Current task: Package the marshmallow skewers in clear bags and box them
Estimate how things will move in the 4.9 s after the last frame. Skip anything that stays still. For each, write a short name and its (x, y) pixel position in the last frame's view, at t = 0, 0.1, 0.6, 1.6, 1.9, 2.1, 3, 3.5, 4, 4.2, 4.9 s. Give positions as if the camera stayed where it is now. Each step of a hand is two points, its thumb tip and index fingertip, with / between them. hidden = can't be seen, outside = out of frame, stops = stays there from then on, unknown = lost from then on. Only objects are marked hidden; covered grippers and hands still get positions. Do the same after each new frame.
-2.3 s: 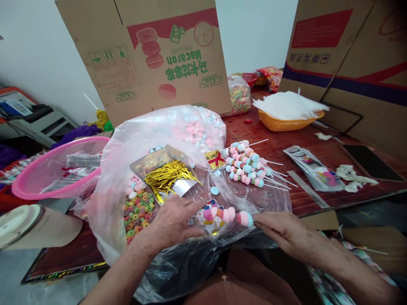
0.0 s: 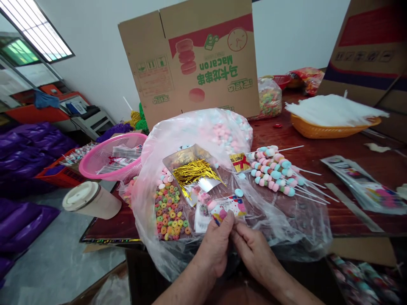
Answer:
pastel marshmallow skewer: (211, 206) (210, 193) (208, 188) (207, 237) (218, 249) (217, 257) (184, 242) (169, 235) (178, 230) (177, 235) (192, 239)
clear printed candy bag: (211, 208) (212, 196) (209, 190) (208, 234) (218, 245) (217, 253) (184, 239) (169, 233) (178, 229) (177, 233) (192, 238)
left hand: (228, 208)/(234, 214) (218, 202)/(226, 202) (231, 201)/(245, 207) (220, 212)/(223, 223) (225, 221)/(223, 230) (223, 226)/(221, 234) (208, 234)/(211, 234) (169, 209)/(168, 210) (178, 205)/(176, 206) (175, 209)/(172, 210) (192, 210)/(197, 212)
right hand: (229, 229)/(225, 240) (232, 228)/(232, 243) (234, 228)/(226, 233) (238, 203)/(235, 194) (224, 218)/(223, 227) (227, 215)/(223, 222) (217, 229)/(221, 242) (193, 186)/(193, 191) (200, 186)/(200, 189) (196, 183)/(196, 187) (193, 209)/(197, 216)

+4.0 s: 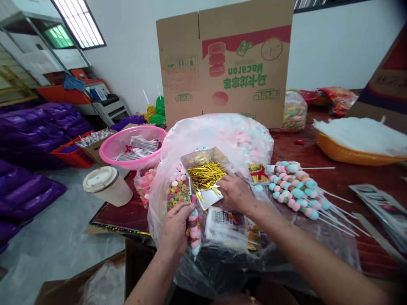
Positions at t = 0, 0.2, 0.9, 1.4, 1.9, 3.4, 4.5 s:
pastel marshmallow skewer: (195, 230) (193, 235) (208, 243) (225, 267) (227, 270) (225, 260) (231, 256)
clear printed candy bag: (195, 229) (193, 233) (208, 241) (225, 266) (227, 268) (225, 258) (231, 255)
gold twist tie: hidden hidden (206, 212) (224, 237) (227, 230) (232, 228) (243, 227)
left hand: (197, 204)/(193, 204) (194, 208)/(188, 208) (210, 213)/(213, 215) (226, 238)/(226, 231) (231, 227)/(225, 226) (237, 225)/(229, 221) (249, 236)/(240, 220)
right hand: (217, 189)/(216, 192) (212, 185)/(211, 189) (212, 212)/(215, 220) (226, 240)/(223, 251) (227, 228)/(236, 239) (239, 237)/(235, 245) (252, 230)/(260, 249)

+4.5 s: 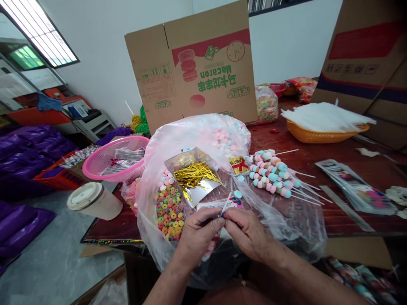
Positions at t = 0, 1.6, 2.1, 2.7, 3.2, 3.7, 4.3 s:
clear printed candy bag: hidden hidden hidden (229, 217) (232, 211) (235, 208) (242, 212)

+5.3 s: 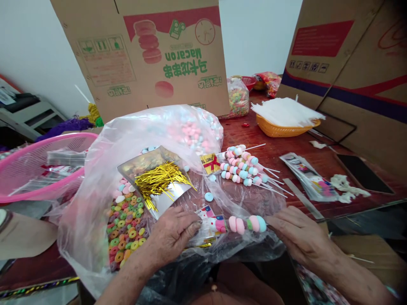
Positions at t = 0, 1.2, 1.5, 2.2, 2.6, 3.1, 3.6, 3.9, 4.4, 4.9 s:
pastel marshmallow skewer: (237, 225) (176, 217) (171, 218) (165, 222) (170, 206) (172, 211) (171, 234) (170, 253) (168, 295) outside
clear printed candy bag: (203, 226) (172, 214) (166, 218) (164, 223) (169, 207) (173, 212) (176, 233) (190, 240) (168, 291) outside
left hand: (196, 226)/(203, 226) (184, 200)/(187, 213) (160, 193)/(170, 208) (139, 196)/(160, 196) (185, 208)/(193, 218) (204, 218)/(218, 229) (176, 238)/(179, 222) (188, 245)/(193, 253) (184, 250)/(189, 255) (172, 276)/(162, 304)
right hand: (277, 228)/(261, 225) (201, 242)/(198, 253) (213, 238)/(210, 245) (199, 265)/(203, 281) (200, 242)/(199, 254) (208, 237)/(204, 245) (210, 239)/(213, 252) (207, 232)/(206, 238) (183, 243)/(182, 254) (180, 263)/(167, 262)

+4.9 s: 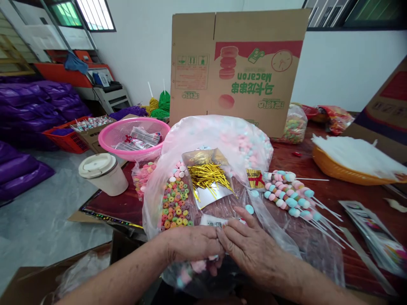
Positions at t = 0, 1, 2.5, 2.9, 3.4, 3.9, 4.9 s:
pastel marshmallow skewer: (196, 267) (192, 227) (197, 240) (218, 193) outside hidden hidden
clear printed candy bag: (198, 266) (192, 225) (197, 240) (218, 193) outside hidden hidden
gold twist tie: hidden (217, 186) (224, 220) (225, 224) hidden hidden hidden
left hand: (233, 251)/(225, 267) (200, 201)/(198, 201) (179, 181)/(217, 205) (227, 219)/(230, 225) (257, 225)/(248, 215) unknown
right hand: (232, 247)/(217, 241) (218, 189)/(218, 196) (231, 221)/(227, 232) (222, 225)/(227, 238) outside outside (271, 208)/(274, 227)

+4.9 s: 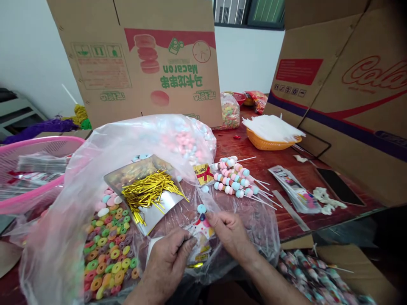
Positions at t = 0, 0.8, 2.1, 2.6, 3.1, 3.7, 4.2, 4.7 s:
pastel marshmallow skewer: (229, 190) (229, 191) (226, 223) (230, 228) (229, 234) (237, 190) (229, 192) (231, 232)
clear printed candy bag: (194, 233) (181, 235) (182, 239) (185, 235) (187, 240) (197, 243) (187, 247) (187, 245)
left hand: (191, 240)/(192, 250) (175, 238)/(184, 243) (171, 242)/(180, 246) (179, 237)/(185, 243) (188, 242)/(193, 238) (193, 252)/(198, 250) (182, 253)/(188, 255) (177, 251)/(185, 253)
right hand: (209, 214)/(216, 233) (241, 190)/(239, 196) (268, 235)/(253, 230) (270, 241)/(256, 237) (271, 246)/(256, 241) (243, 232)/(241, 233) (232, 227)/(230, 230) (266, 245)/(250, 236)

